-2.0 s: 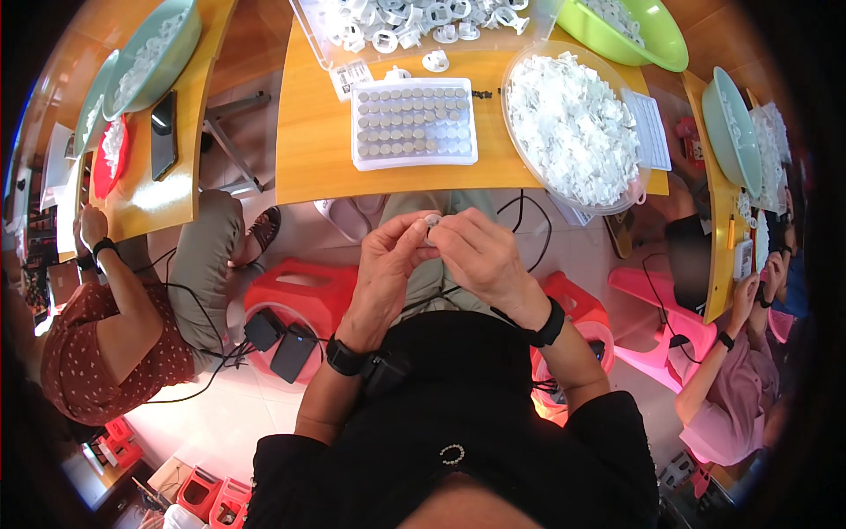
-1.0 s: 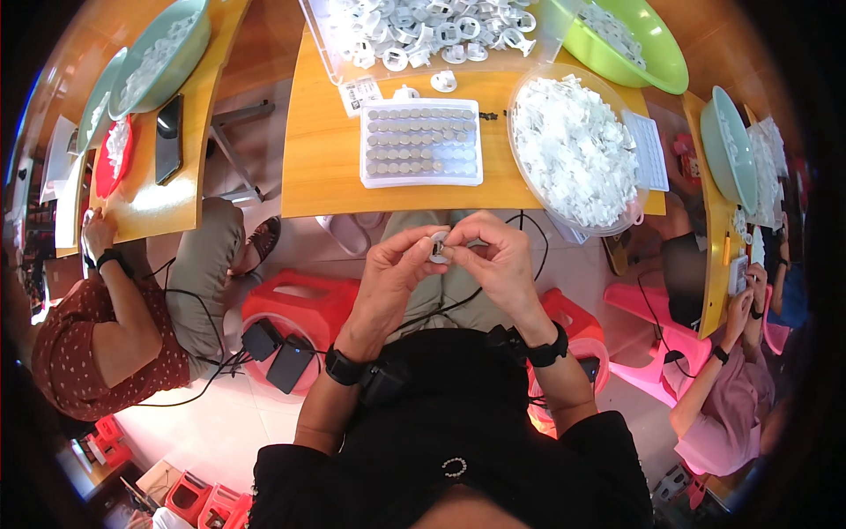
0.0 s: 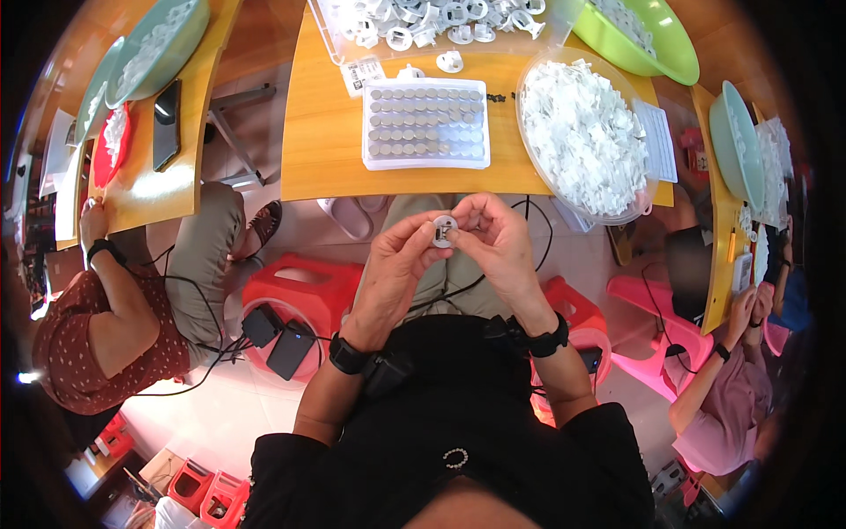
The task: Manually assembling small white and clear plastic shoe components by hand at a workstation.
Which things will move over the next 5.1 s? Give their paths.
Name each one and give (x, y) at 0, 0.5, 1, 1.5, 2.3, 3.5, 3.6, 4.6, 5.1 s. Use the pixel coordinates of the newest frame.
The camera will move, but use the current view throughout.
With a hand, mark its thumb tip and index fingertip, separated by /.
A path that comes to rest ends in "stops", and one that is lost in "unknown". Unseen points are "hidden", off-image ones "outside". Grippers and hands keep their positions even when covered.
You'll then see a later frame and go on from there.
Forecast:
white plastic ring housing: (444, 231) (428, 228) (421, 229) (415, 230) (414, 228) (411, 235) (412, 235) (429, 224) (424, 227)
left hand: (427, 226)/(445, 213) (409, 225)/(427, 211) (416, 234)/(414, 212) (413, 231)/(418, 217) (412, 229)/(415, 213) (414, 233)/(414, 224) (414, 233)/(414, 225) (417, 229)/(426, 207) (420, 239)/(427, 209)
right hand: (451, 229)/(455, 215) (438, 224)/(447, 209) (434, 233)/(432, 218) (431, 231)/(424, 221) (427, 232)/(422, 216) (425, 238)/(419, 226) (425, 237)/(419, 226) (438, 220)/(441, 214) (435, 220)/(439, 214)

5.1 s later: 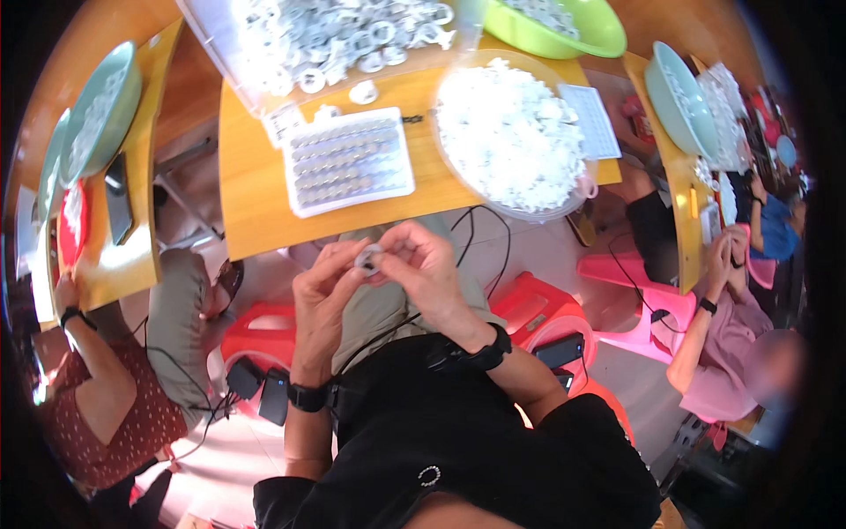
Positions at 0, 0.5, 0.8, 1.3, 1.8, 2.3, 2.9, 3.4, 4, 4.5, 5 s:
white plastic ring housing: (369, 261) (387, 257) (389, 259) (395, 266) (401, 264) (403, 274) (399, 254) (390, 257) (394, 254) (392, 255) (391, 261)
small white plastic cover: hidden hidden (514, 172) (517, 166) (406, 268) (403, 274) (399, 254) (390, 257) (394, 254) (392, 255) (391, 261)
left hand: (367, 272)/(368, 243) (369, 258)/(380, 243) (368, 254)/(383, 243) (371, 257)/(393, 247) (380, 252)/(403, 244) (386, 255)/(405, 249) (390, 252)/(402, 239) (388, 254)/(394, 242) (385, 262)/(387, 237) (383, 268)/(383, 240) (379, 274)/(381, 250)
right hand: (378, 252)/(381, 245) (413, 245)/(419, 244) (512, 181)/(517, 167) (519, 171)/(519, 163) (424, 264)/(419, 257) (417, 267)/(413, 261) (416, 255)/(418, 246) (397, 253)/(401, 250) (400, 245)/(398, 239) (399, 259)/(392, 238) (399, 268)/(390, 251)

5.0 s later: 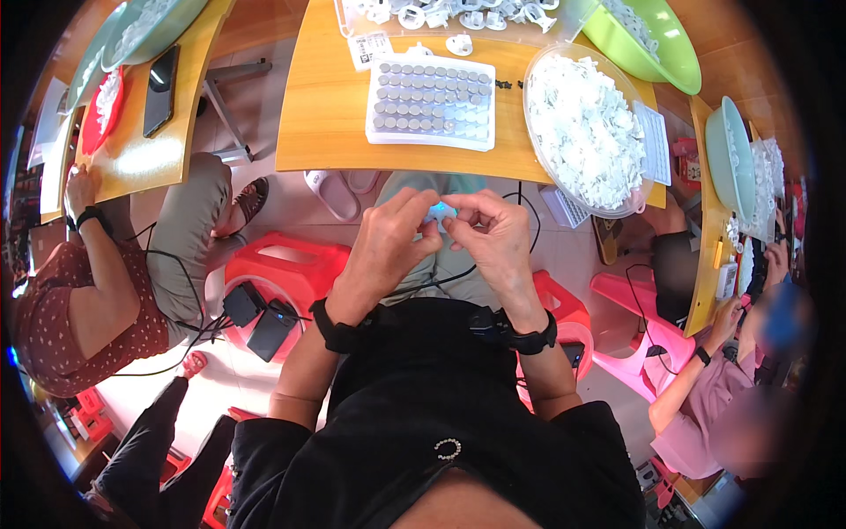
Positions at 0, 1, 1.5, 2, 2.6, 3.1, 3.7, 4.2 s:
white plastic ring housing: (442, 213) (437, 200) (665, 86) hidden hidden hidden hidden hidden
white plastic ring housing: (459, 45) (459, 45) (459, 45) (459, 45) (469, 28) (460, 178) (437, 203) (432, 201)
small white plastic cover: (442, 213) (437, 200) (665, 86) hidden hidden hidden hidden hidden
left hand: (425, 223)/(436, 198) (425, 205)/(429, 190) (427, 229)/(443, 195) (410, 225)/(429, 208) (415, 224)/(435, 211) (412, 177)/(429, 156) (428, 197)/(426, 186) (405, 189)/(430, 177)
right hand: (448, 222)/(444, 203) (448, 211)/(449, 194) (669, 98)/(670, 86) (485, 41)/(475, 33) (472, 38)/(472, 35) (479, 171)/(460, 164) (454, 197)/(455, 192) (443, 188)/(445, 182)

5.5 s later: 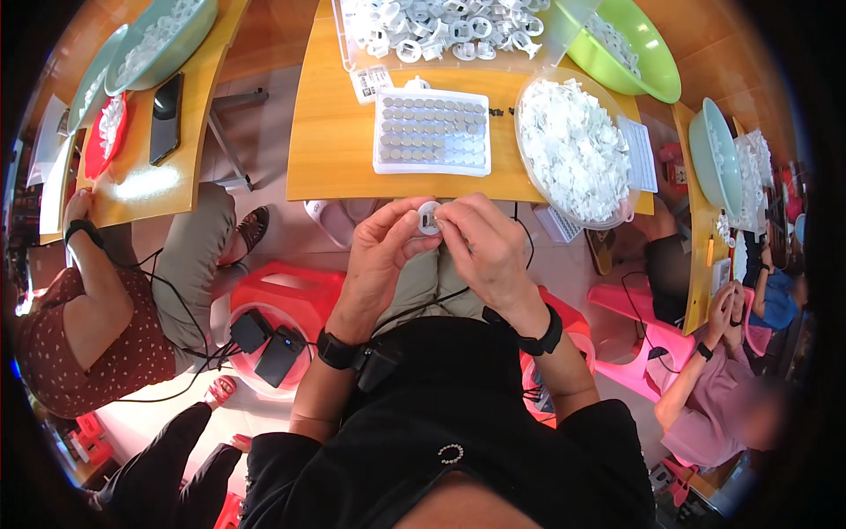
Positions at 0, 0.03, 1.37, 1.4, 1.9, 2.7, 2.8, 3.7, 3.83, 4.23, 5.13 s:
white plastic ring housing: (428, 218) (428, 219) (422, 214) (422, 214) (422, 213) (427, 215) (425, 216) (468, 236) (474, 232) (488, 241) (480, 239)
silver button cell battery: hidden hidden (439, 154) (439, 154) (441, 187) (429, 215) (428, 216) (466, 237) (472, 232) (486, 243) (480, 240)
left hand: (409, 215)/(426, 200) (410, 215)/(426, 199) (398, 212)/(418, 197) (398, 211)/(418, 197) (399, 211)/(418, 196) (408, 214)/(425, 198) (409, 214)/(425, 198) (453, 229)/(468, 219) (458, 226)/(474, 218) (468, 230)/(484, 225) (462, 229)/(477, 225)
right hand: (448, 223)/(446, 211) (447, 223)/(446, 212) (445, 156)/(452, 153) (445, 156)/(451, 153) (450, 193)/(454, 184) (444, 222)/(443, 211) (442, 222)/(442, 211) (469, 234)/(478, 228) (479, 228)/(486, 221) (513, 222)/(518, 216) (567, 182)/(571, 172)

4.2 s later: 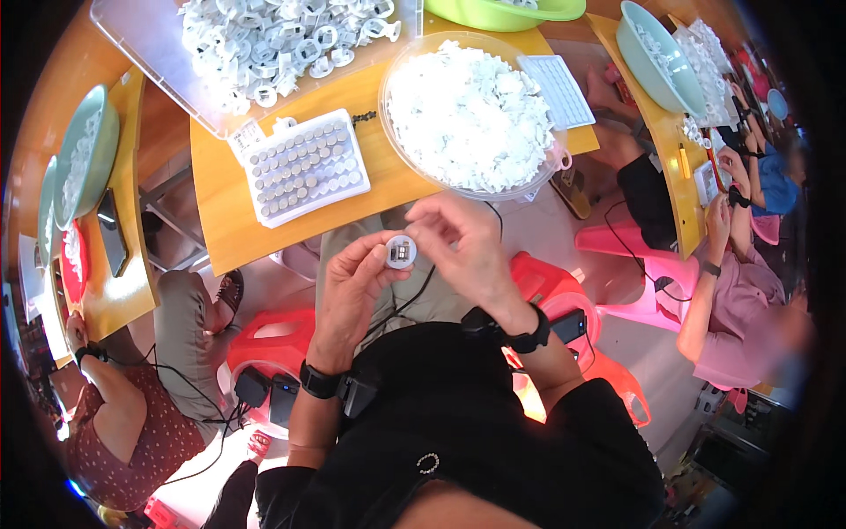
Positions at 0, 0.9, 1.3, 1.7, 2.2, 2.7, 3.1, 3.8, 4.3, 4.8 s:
white plastic ring housing: (399, 251) (394, 251) (394, 252) (396, 252) (391, 250) (371, 249) (372, 253) (369, 247) (371, 251) (372, 239)
small white plastic cover: hidden hidden (462, 152) (470, 158) (462, 145) (373, 248) (374, 253) (369, 247) (371, 251) (372, 239)
left hand: (377, 247)/(395, 234) (372, 247)/(391, 235) (374, 248)/(392, 236) (373, 248)/(391, 236) (368, 247)/(387, 235) (351, 248)/(369, 231) (357, 251)/(373, 235) (364, 248)/(371, 232) (373, 250)/(374, 237) (380, 255)/(368, 224)
right hand: (416, 225)/(420, 216) (476, 153)/(475, 141) (471, 160)/(467, 141) (479, 158)/(475, 145) (468, 152)/(455, 135) (385, 244)/(381, 238) (385, 246)/(378, 240) (385, 247)/(384, 234) (382, 245)/(384, 243) (382, 234)/(382, 225)

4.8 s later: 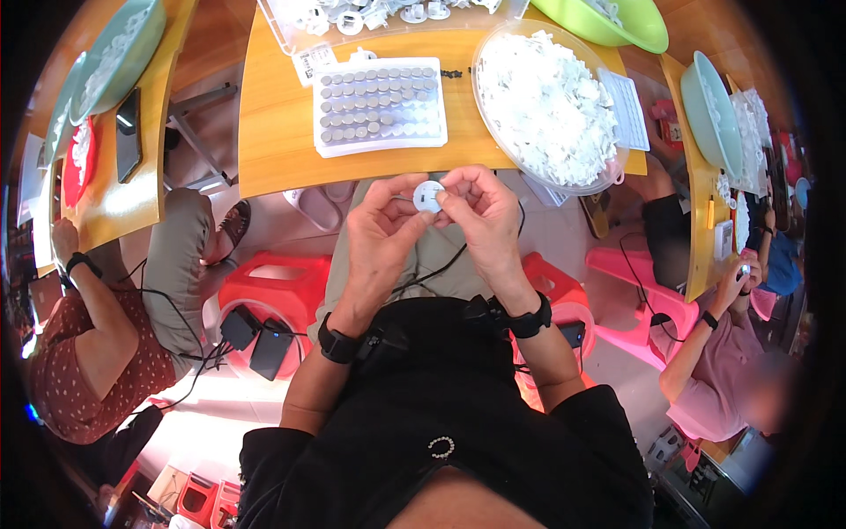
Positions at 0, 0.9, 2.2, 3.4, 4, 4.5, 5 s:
white plastic ring housing: (428, 197) (430, 208) (453, 207) hidden hidden hidden hidden
white plastic ring housing: (362, 56) (362, 56) (362, 56) (362, 56) (438, 196) (436, 218) (445, 203)
small white plastic cover: (428, 197) (430, 208) (453, 207) hidden hidden hidden hidden
left hand: (433, 216)/(428, 181) (421, 225)/(433, 194) (446, 217)/(458, 197) (416, 225)/(423, 206) (389, 194)/(395, 172) (432, 208)/(432, 199) (438, 219)/(440, 187)
right hand: (440, 195)/(442, 186) (438, 214)/(441, 199) (468, 215)/(471, 207) (378, 41)/(384, 42) (440, 176)/(422, 178) (459, 194)/(446, 196) (464, 202)/(463, 197)

